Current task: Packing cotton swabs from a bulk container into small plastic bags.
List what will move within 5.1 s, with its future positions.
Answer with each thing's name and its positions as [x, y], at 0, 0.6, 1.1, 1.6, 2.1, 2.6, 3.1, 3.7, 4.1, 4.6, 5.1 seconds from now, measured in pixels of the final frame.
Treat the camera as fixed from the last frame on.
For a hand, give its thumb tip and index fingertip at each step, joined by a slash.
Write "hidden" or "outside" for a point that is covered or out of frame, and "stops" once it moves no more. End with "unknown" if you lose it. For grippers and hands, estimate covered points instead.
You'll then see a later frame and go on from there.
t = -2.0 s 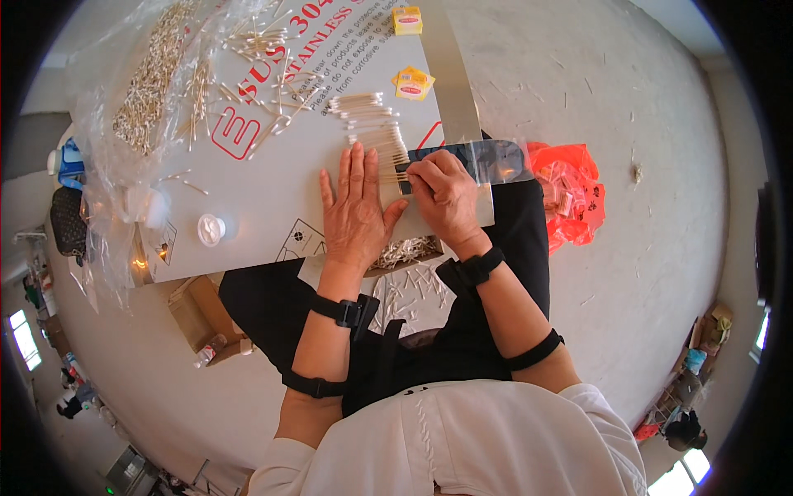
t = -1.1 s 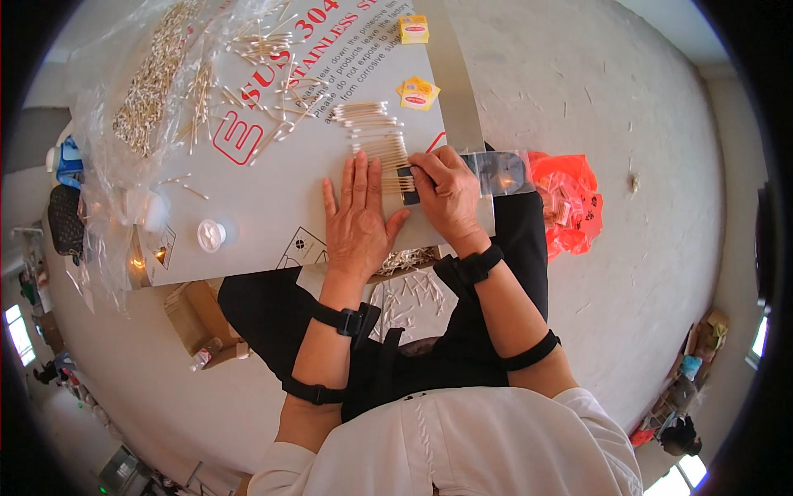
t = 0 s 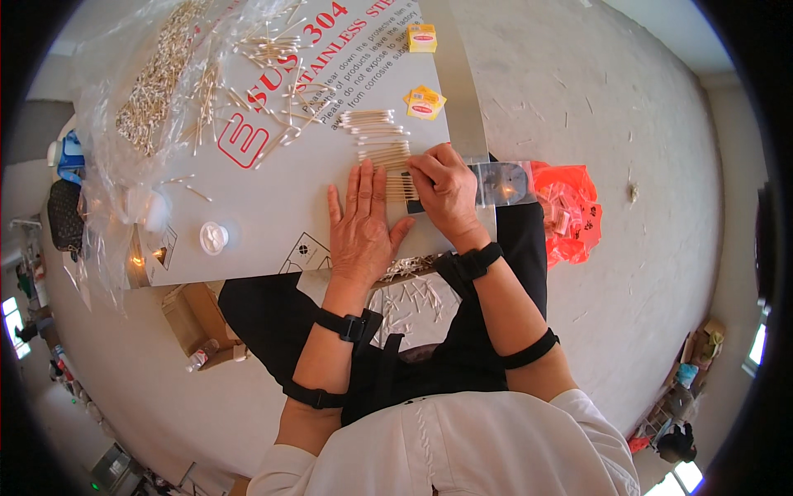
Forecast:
row of cotton swabs: [394, 187] [395, 186] [396, 189] [408, 199] [405, 198] [411, 194] [440, 187] [444, 186] [455, 181] [464, 178] [470, 184]
small clear plastic bag: [502, 184] [502, 184] [502, 184] [502, 184] [502, 184] [502, 184] [497, 178] [523, 187] [483, 172] [485, 172] [496, 182]
left hand: [409, 219]/[378, 167] [408, 220]/[377, 168] [404, 221]/[381, 169] [411, 228]/[388, 181] [413, 227]/[387, 182] [419, 227]/[394, 180] [455, 224]/[434, 170] [467, 224]/[447, 171] [484, 216]/[450, 165] [492, 220]/[461, 167] [455, 184]/[419, 145]
right hand: [415, 169]/[412, 162] [407, 158]/[406, 151] [407, 167]/[408, 166] [442, 181]/[435, 154] [429, 198]/[429, 161] [427, 210]/[419, 187] [478, 193]/[484, 190] [473, 184]/[476, 184] [475, 182]/[483, 181] [475, 181]/[485, 183] [522, 196]/[520, 195]

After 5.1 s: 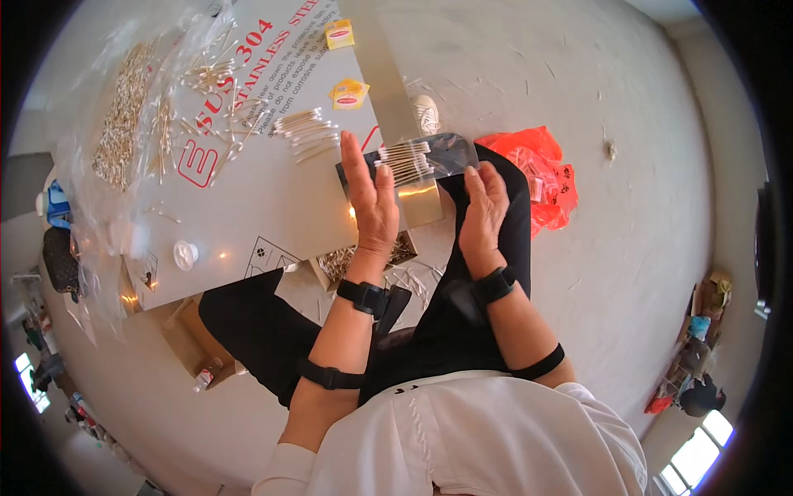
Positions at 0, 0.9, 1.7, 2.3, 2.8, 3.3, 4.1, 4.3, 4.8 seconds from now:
left hand: [388, 165]/[350, 135] [415, 177]/[375, 134] [421, 204]/[406, 151] [379, 161]/[351, 130] [405, 189]/[364, 148] unknown
right hand: [468, 166]/[467, 165] [431, 143]/[427, 145] [421, 156]/[419, 153] [428, 137]/[423, 144] [433, 146]/[427, 149] [429, 156]/[429, 170] [428, 156]/[426, 154] [438, 147]/[431, 154] [432, 153]/[427, 154]

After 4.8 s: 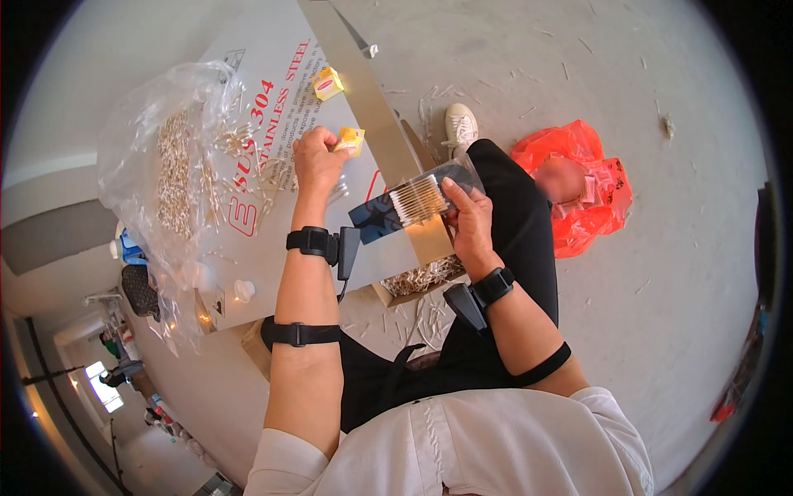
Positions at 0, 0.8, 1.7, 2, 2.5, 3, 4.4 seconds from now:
yellow paper label: [348, 141] [317, 144] [411, 204] [412, 200] [414, 198] [416, 197] [429, 192]
left hand: [350, 152]/[334, 144] [306, 138]/[309, 136] [410, 189]/[401, 188] [399, 195]/[395, 186] [421, 241]/[396, 204] unknown
right hand: [445, 182]/[441, 183] [439, 180]/[437, 183] [436, 183]/[433, 183] [436, 181]/[434, 180] [446, 191]/[448, 203] [445, 185]/[448, 198] [468, 173]/[474, 165]

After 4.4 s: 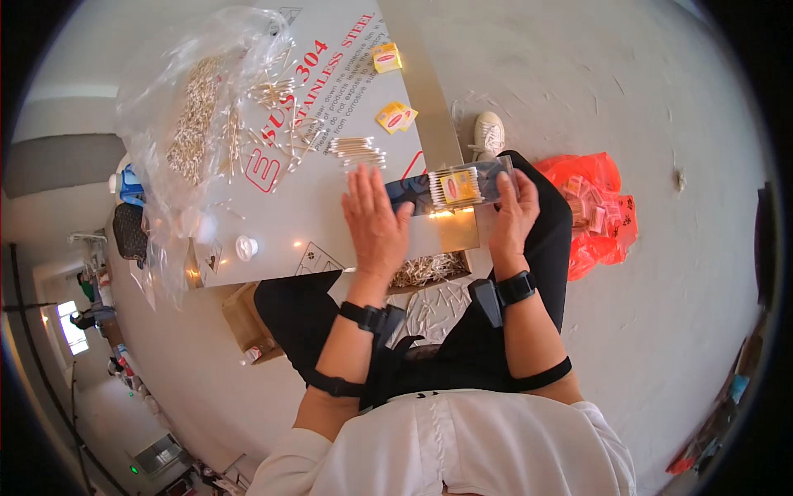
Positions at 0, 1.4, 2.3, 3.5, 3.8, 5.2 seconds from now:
row of cotton swabs: [358, 153] hidden [384, 212] [395, 201] [385, 204] [392, 201]
left hand: [410, 205]/[375, 169] [390, 198]/[364, 166] [368, 200]/[347, 170] [399, 214]/[386, 177] [353, 195]/[340, 166] [420, 227]/[390, 181]
right hand: [501, 175]/[506, 170] [363, 160]/[356, 139] [415, 176]/[408, 155] [434, 186]/[425, 167] [419, 175]/[412, 154] [423, 213]/[421, 210]

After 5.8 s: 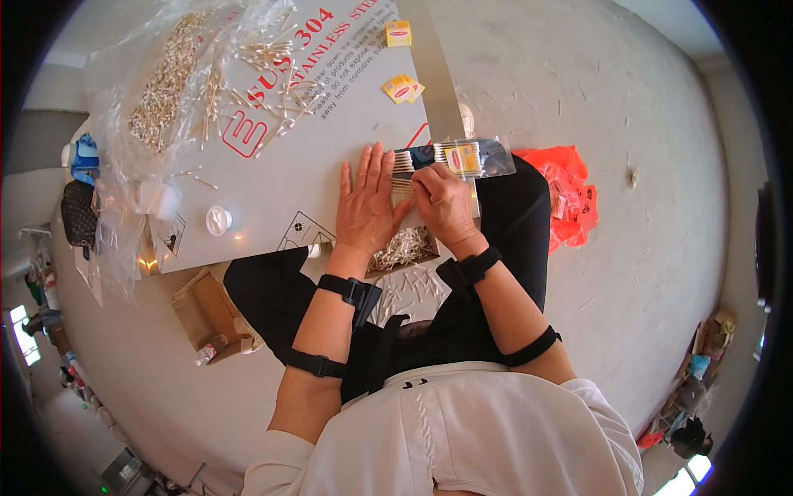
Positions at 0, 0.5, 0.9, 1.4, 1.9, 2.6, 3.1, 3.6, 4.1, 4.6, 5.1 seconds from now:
row of cotton swabs: [396, 169] [397, 170] [398, 172] [398, 170] [399, 173] [402, 177] [400, 177] [397, 173] [415, 166] stops
single cotton swab: hidden hidden hidden hidden [315, 103] [397, 151] hidden hidden hidden hidden hidden
left hand: [414, 199]/[388, 151] [414, 199]/[389, 151] [412, 199]/[388, 152] [412, 199]/[388, 152] [420, 203]/[404, 167] [418, 199]/[392, 153] [411, 198]/[387, 155] [365, 155]/[359, 132] [388, 149]/[382, 126] [427, 195]/[407, 144] [428, 196]/[407, 146]
right hand: [415, 185]/[417, 182] [414, 177]/[414, 168] [413, 175]/[414, 164] [408, 165]/[412, 161] [324, 104]/[318, 99] [402, 141]/[404, 142] [428, 147]/[420, 136] [418, 152]/[413, 134] [440, 143]/[432, 128] [435, 187]/[430, 143] [464, 158]/[481, 123]

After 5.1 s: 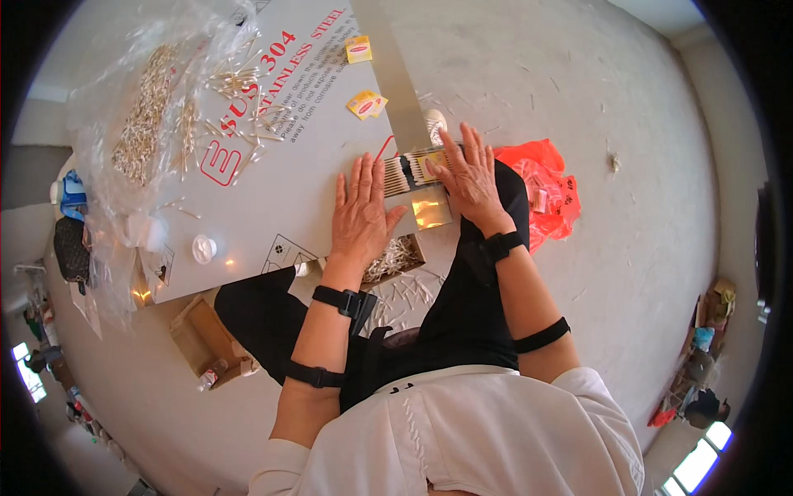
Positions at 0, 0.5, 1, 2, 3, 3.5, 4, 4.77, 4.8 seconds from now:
row of cotton swabs: [428, 166] [430, 165] [432, 164] [448, 157] [417, 164] stops
row of cotton swabs: [390, 176] [411, 170] [410, 168] [442, 158] [415, 165] stops
left hand: [403, 206]/[377, 160] [424, 201]/[400, 152] [389, 164]/[370, 136] [399, 159]/[393, 132] [306, 196]/[302, 190] [261, 170]/[247, 153] [318, 230]/[317, 227] [252, 151]/[252, 145] [250, 152]/[250, 147]
right hand: [435, 165]/[449, 128] [425, 173]/[423, 141] [464, 156]/[451, 151] [445, 147]/[433, 146] [386, 197]/[385, 192] [352, 195]/[354, 193] stops

